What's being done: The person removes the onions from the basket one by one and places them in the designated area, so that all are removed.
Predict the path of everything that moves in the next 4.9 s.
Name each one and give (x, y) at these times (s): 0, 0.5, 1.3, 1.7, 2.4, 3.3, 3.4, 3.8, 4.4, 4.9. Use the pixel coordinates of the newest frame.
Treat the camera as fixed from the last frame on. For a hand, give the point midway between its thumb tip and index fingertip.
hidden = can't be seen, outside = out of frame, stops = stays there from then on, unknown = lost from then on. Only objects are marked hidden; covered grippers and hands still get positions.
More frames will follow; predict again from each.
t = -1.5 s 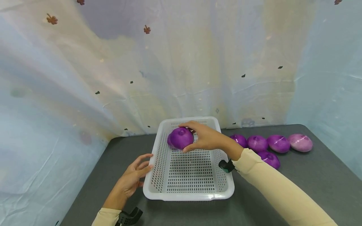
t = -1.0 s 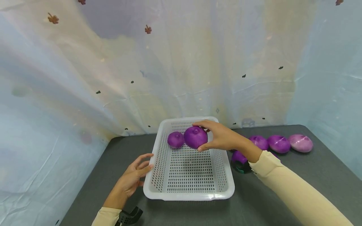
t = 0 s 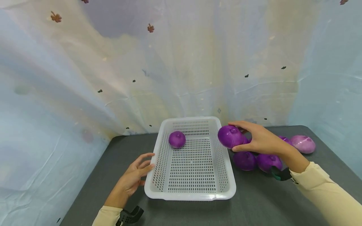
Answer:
purple onion: (230, 137) (248, 140) (279, 146) (288, 151) (293, 157) (292, 160) stops
right hand: (228, 137) (246, 139) (277, 147) (286, 152) (293, 157) (291, 162) (291, 163) (291, 163) (289, 160) (273, 147)

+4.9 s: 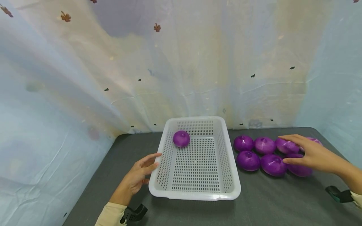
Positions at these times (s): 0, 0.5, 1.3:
right hand: (279, 149) (246, 137) (190, 128)

